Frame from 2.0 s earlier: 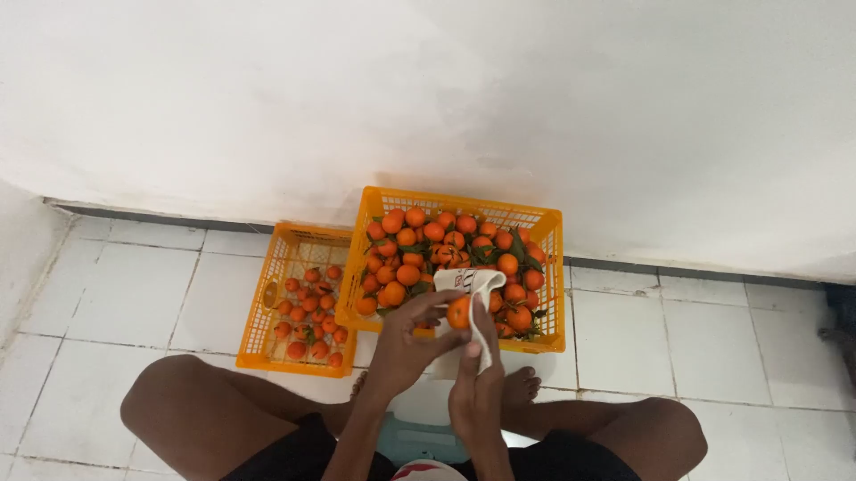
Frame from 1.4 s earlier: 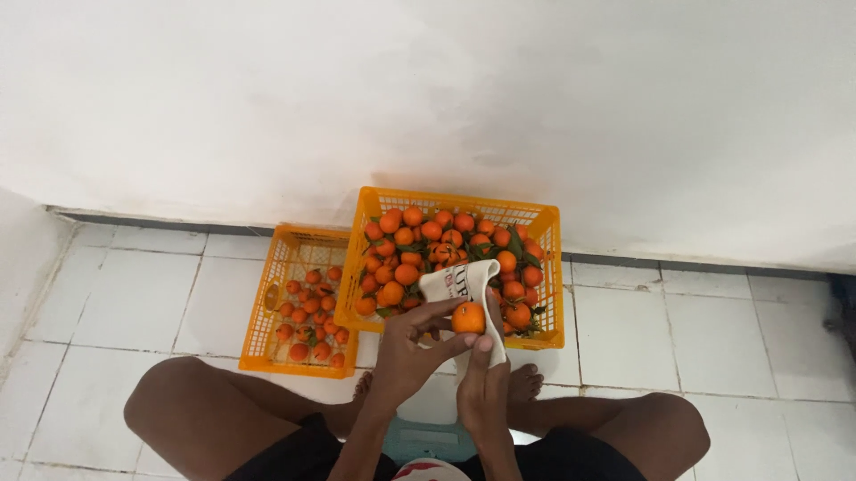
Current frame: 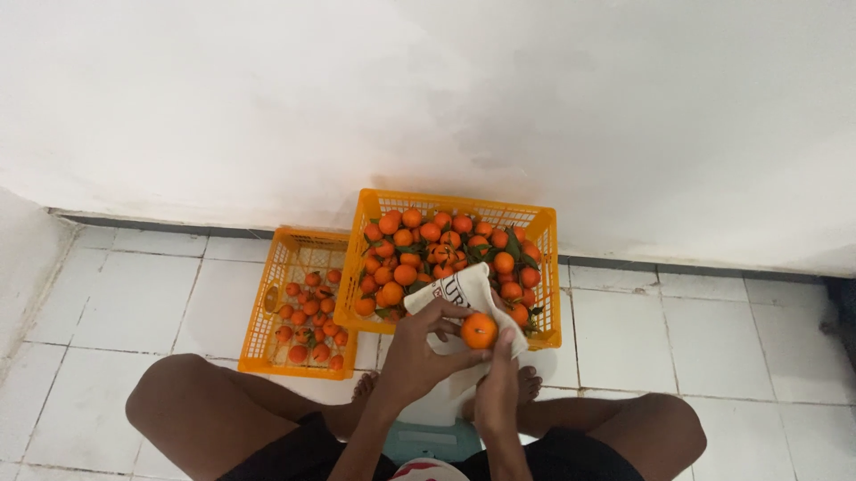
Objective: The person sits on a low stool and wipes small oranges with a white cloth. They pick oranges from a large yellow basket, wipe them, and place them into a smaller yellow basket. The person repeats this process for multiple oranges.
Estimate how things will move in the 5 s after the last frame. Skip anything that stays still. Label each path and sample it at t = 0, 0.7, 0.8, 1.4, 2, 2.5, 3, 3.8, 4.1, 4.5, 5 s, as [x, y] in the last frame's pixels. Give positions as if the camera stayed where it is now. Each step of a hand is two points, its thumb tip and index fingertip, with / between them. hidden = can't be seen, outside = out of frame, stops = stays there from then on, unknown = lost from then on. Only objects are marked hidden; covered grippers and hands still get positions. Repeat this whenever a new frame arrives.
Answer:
white printed cloth: [461, 305] [468, 312] [473, 324] [484, 293] [467, 299] [474, 302] [467, 306] [457, 341] [462, 347] [464, 345] [488, 309]
small orange without leaves: [479, 330] [489, 318] [486, 315] [473, 321] [468, 327] [471, 331] [482, 335] [478, 324] [484, 323] [483, 319] [474, 307]
left hand: [489, 353]/[475, 315] [485, 338]/[478, 289] [481, 334]/[483, 294] [475, 339]/[474, 303] [474, 346]/[470, 306] [478, 349]/[472, 310] [489, 357]/[480, 316] [483, 343]/[475, 310] [489, 344]/[482, 307] [491, 339]/[482, 304] [482, 330]/[468, 292]
right hand: [513, 331]/[495, 319] [522, 331]/[499, 307] [516, 342]/[504, 319] [487, 339]/[488, 296] [486, 329]/[479, 291] [491, 329]/[481, 291] [521, 321]/[495, 303] [512, 326]/[473, 309] [511, 322]/[477, 302] [517, 323]/[479, 302] [479, 343]/[500, 300]

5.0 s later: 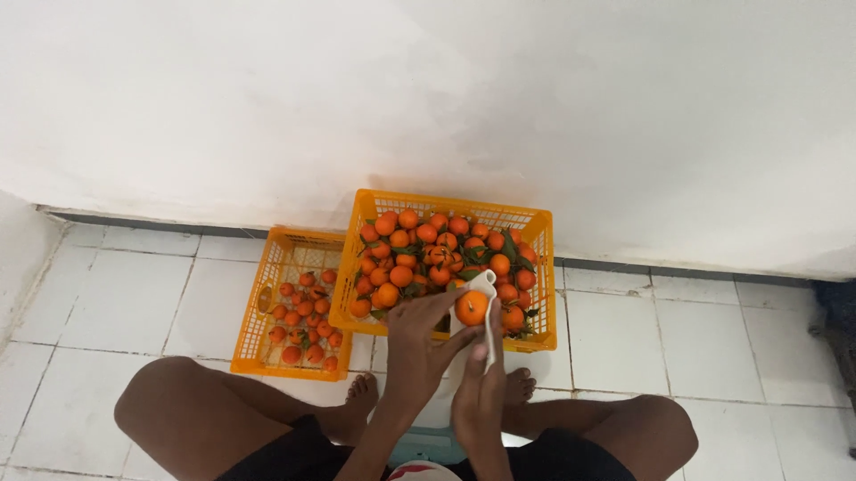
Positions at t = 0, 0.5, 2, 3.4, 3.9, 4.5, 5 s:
white printed cloth: [487, 310] [474, 314] [459, 340] hidden hidden [471, 368] [475, 368]
small orange without leaves: [472, 307] [455, 308] [454, 322] hidden hidden hidden hidden
left hand: [480, 330]/[466, 292] [461, 329]/[454, 288] [459, 340]/[457, 301] [335, 355]/[324, 348] [343, 352]/[329, 350] [278, 292]/[268, 287] [360, 233]/[367, 222]
right hand: [478, 344]/[498, 300] [472, 350]/[478, 307] [497, 321]/[475, 309] unknown

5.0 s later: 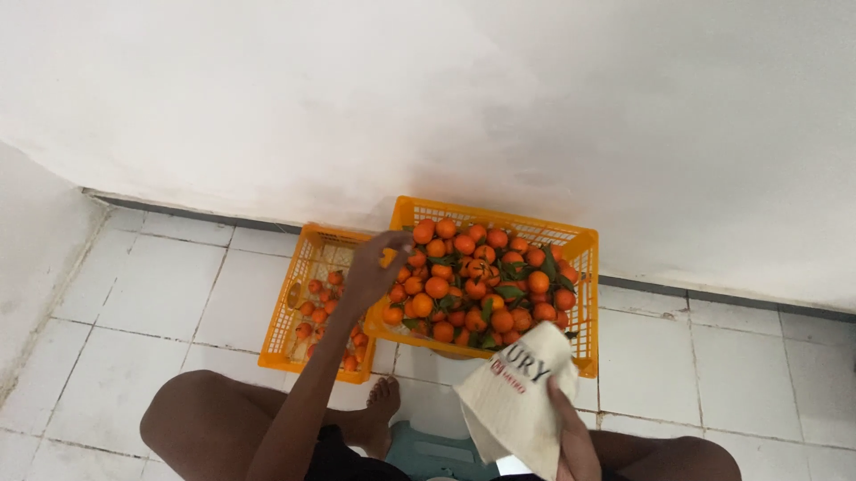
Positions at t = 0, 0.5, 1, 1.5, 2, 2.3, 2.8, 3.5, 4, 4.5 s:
white printed cloth: [522, 398] [551, 386] [658, 392] [675, 401] [666, 406] [661, 402] [657, 400] [659, 406] [657, 405] [636, 397]
small orange with a leaf: hidden hidden hidden hidden hidden [518, 299] [499, 303] stops
small orange with stem and leaves: [518, 246] [518, 246] [518, 246] [518, 246] [518, 246] [518, 246] [518, 246] hidden hidden [535, 239]
left hand: [406, 249]/[413, 237] [443, 294]/[438, 271] [501, 306]/[507, 292] [522, 327]/[520, 304] [494, 321]/[502, 313] [519, 310]/[521, 291] [507, 317]/[506, 291] [524, 251]/[531, 240] [528, 256]/[530, 235] [541, 249]/[540, 228]
right hand: [550, 378]/[517, 365] [590, 380]/[559, 366] [676, 399]/[690, 382] [691, 409]/[712, 395] [680, 411]/[701, 399] [674, 406]/[694, 393] [669, 403]/[690, 391] [673, 404]/[690, 400] [668, 407]/[681, 400] [650, 396]/[668, 384]

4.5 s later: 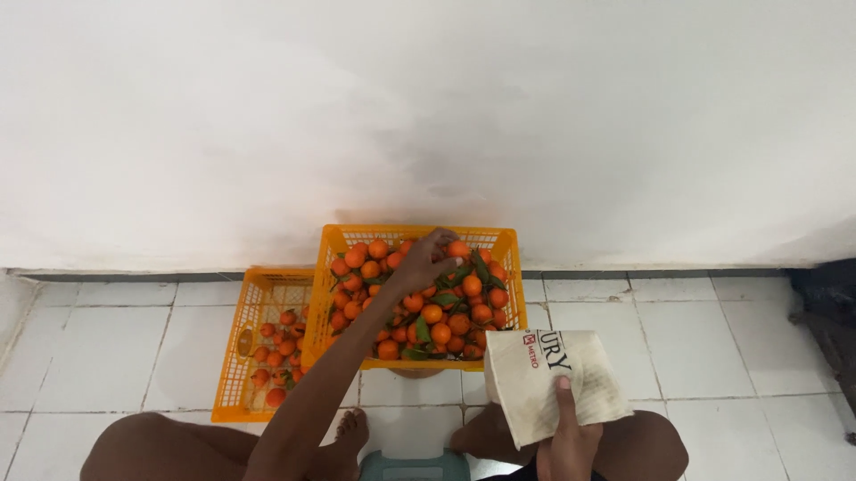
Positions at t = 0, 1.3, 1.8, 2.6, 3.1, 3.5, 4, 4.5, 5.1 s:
white printed cloth: [554, 382] [467, 339] [456, 355] [448, 361] [442, 357] [442, 364] [447, 377] [437, 366] [448, 365]
small orange with stem and leaves: [457, 250] [450, 334] [436, 343] [430, 336] [430, 343] [442, 350] [448, 361] [443, 351] [434, 338]
left hand: [461, 258]/[460, 239] [456, 351]/[448, 315] [446, 361]/[440, 325] [439, 354]/[427, 319] [437, 361]/[428, 324] [448, 367]/[438, 332] [455, 378]/[441, 343] [457, 372]/[436, 336] [431, 354]/[427, 323]
right hand: [561, 378]/[583, 365] [478, 382]/[473, 325] [475, 403]/[461, 337] [464, 398]/[455, 336] [462, 388]/[451, 334] [469, 361]/[468, 358] [484, 351]/[452, 333] [478, 355]/[454, 332] [476, 366]/[460, 349]

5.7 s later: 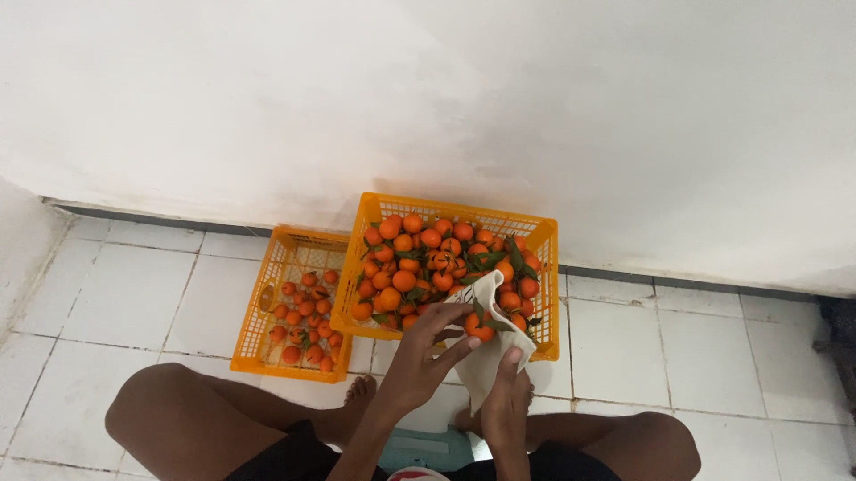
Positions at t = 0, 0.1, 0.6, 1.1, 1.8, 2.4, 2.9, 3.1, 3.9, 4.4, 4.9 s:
white printed cloth: [487, 345] [489, 337] [476, 331] [474, 319] [477, 324] [477, 328] [472, 344] [481, 319] [480, 330] [477, 344] [476, 353]
small orange with stem and leaves: [479, 326] [484, 332] [480, 330] [486, 329] [477, 329] [481, 323] [467, 314] [470, 323] [465, 315] [465, 310] [465, 308]
left hand: [476, 340]/[479, 307] [480, 343]/[481, 310] [481, 343]/[477, 313] [488, 351]/[482, 315] [483, 346]/[481, 320] [475, 340]/[474, 307] [468, 331]/[468, 301] [474, 341]/[465, 310] [467, 335]/[463, 301] [467, 329]/[462, 295] [463, 326]/[463, 293]
right hand: [518, 346]/[497, 327] [520, 342]/[497, 319] [515, 335]/[496, 313] [522, 330]/[500, 311] [511, 334]/[495, 309] [513, 332]/[502, 306] [495, 347]/[471, 324] [498, 337]/[479, 310] [491, 346]/[489, 302] [494, 350]/[478, 325] [516, 349]/[504, 340]

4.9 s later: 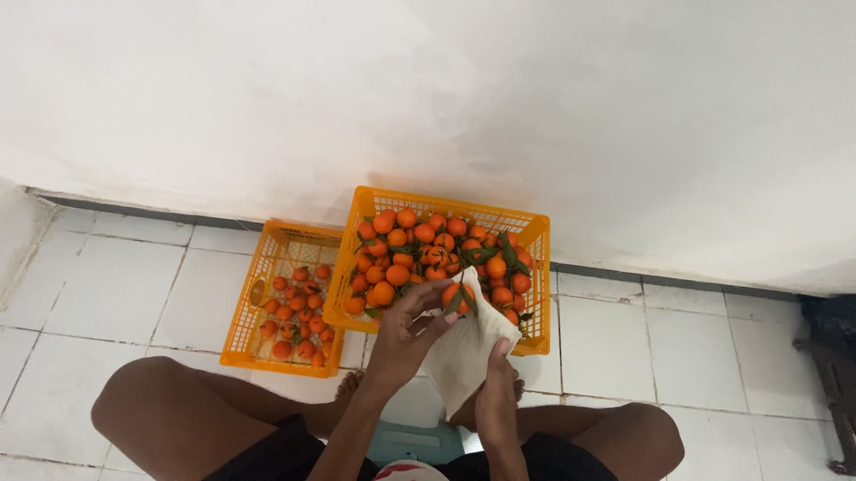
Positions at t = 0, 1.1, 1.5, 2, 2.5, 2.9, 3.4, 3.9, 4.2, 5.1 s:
white printed cloth: [468, 345] [475, 335] [470, 339] [469, 337] [466, 341] [469, 332] [472, 326] [465, 321] [462, 313] [462, 305]
small orange with stem and leaves: [457, 299] [466, 325] [464, 320] [471, 320] [467, 310] [465, 311] [455, 315] [447, 311] [449, 321] [460, 316]
left hand: [456, 317]/[455, 285] [458, 336]/[468, 304] [462, 338]/[469, 299] [474, 341]/[469, 305] [471, 332]/[466, 297] [475, 334]/[460, 301] [466, 326]/[461, 297] [458, 319]/[448, 291] [459, 337]/[456, 301] [466, 336]/[459, 294]
right hand: [507, 341]/[496, 333] [510, 342]/[480, 320] [515, 332]/[482, 310] [513, 319]/[472, 295] [509, 319]/[470, 299] [505, 333]/[479, 308] [488, 341]/[468, 321] [465, 354]/[470, 312] [480, 361]/[473, 315] [477, 338]/[481, 301]

